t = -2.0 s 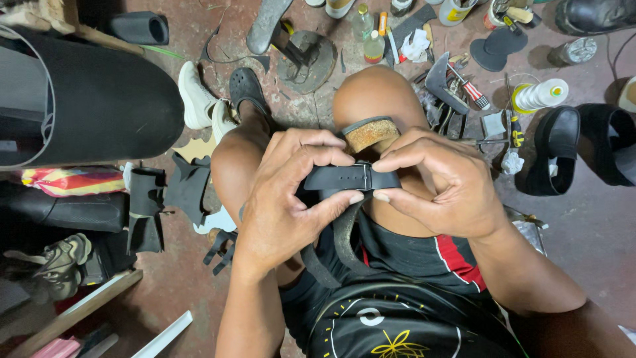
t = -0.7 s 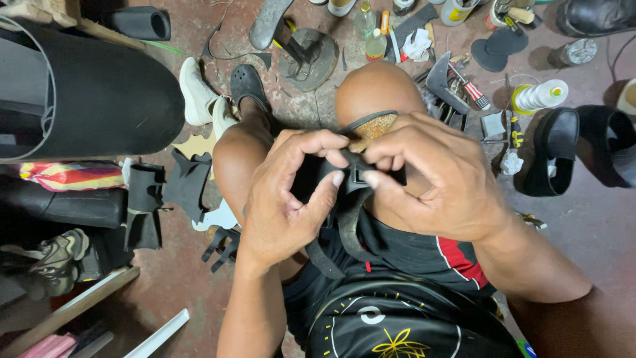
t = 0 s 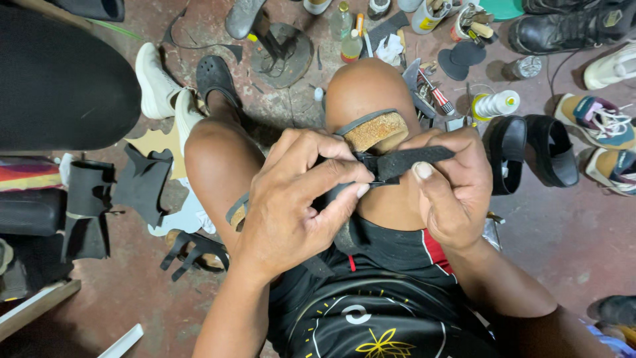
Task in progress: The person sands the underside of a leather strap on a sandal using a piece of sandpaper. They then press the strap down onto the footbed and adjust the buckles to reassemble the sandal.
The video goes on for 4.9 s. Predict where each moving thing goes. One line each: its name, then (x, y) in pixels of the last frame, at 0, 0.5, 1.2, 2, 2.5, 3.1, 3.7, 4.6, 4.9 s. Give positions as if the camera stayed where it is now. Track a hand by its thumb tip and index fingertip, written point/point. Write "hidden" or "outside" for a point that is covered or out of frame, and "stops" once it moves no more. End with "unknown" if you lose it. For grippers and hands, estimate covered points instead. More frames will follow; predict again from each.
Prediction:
black-strapped cork sandal: (343, 179) (346, 181) (346, 182) (346, 175) (351, 168) (354, 167) (350, 170) (349, 175) (348, 179)
left hand: (360, 191)/(358, 170) (367, 192)/(367, 175) (370, 182)/(369, 169) (362, 176)/(361, 157) (353, 172)/(346, 154) (342, 184)/(354, 157) (363, 173)/(361, 158) (370, 175)/(367, 158) (375, 179)/(379, 160)
right hand: (420, 166)/(431, 154) (424, 174)/(432, 163) (418, 181)/(430, 167) (378, 184)/(408, 165) (394, 173)/(400, 151) (383, 183)/(402, 161) (383, 167)/(396, 155) (415, 168)/(408, 154) (415, 171)/(408, 161)

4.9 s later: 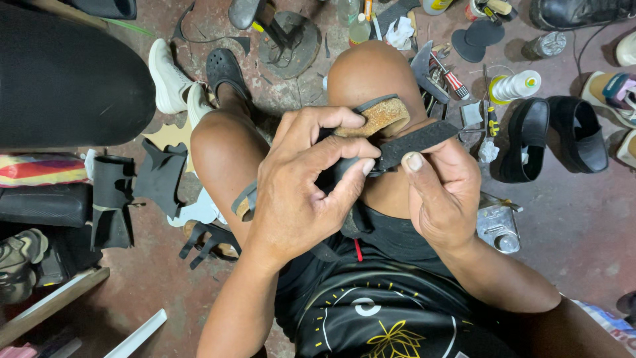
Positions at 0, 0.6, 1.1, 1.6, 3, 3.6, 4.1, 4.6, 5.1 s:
black-strapped cork sandal: (340, 169) (343, 171) (341, 173) (347, 160) (350, 159) (349, 162) (346, 162) (353, 161) (347, 162)
left hand: (366, 169)/(369, 149) (370, 168)/(364, 151) (368, 171)/(360, 156) (357, 169)/(356, 152) (358, 170)/(358, 152) (359, 169)/(348, 159) (371, 183)/(368, 133) (363, 183)/(353, 119) (364, 176)/(348, 108)
right hand: (412, 160)/(405, 149) (404, 162)/(397, 154) (386, 171)/(396, 158) (371, 181)/(392, 151) (390, 164)/(394, 146) (386, 161)/(386, 140) (388, 173)/(394, 135) (403, 169)/(410, 136) (371, 173)/(384, 158)

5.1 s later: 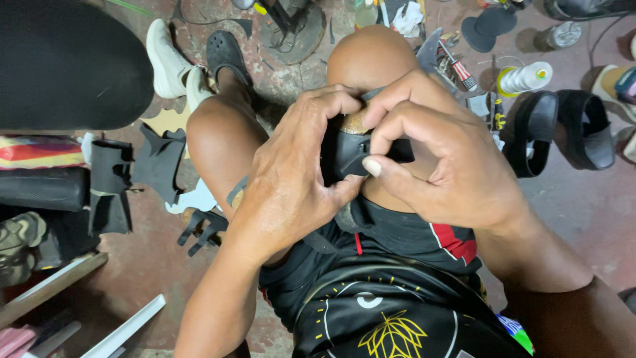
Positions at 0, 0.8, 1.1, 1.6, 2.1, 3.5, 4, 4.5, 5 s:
black-strapped cork sandal: (346, 154) (345, 154) (344, 154) (344, 156) (347, 159) (354, 157) (330, 169) (305, 118) (269, 20)
left hand: (362, 169)/(348, 98) (358, 163)/(352, 124) (355, 160)/(346, 125) (360, 175)/(349, 109) (360, 179)/(357, 117) (351, 176)/(356, 100) (322, 193)/(344, 111) (101, 50)/outside (207, 64)/(241, 44)
right hand: (370, 167)/(384, 151) (385, 153)/(393, 143) (377, 148)/(385, 137) (388, 169)/(393, 130) (391, 164)/(393, 138) (381, 175)/(392, 122) (435, 158)/(433, 93) (382, 77)/(361, 58) (341, 84)/(329, 60)

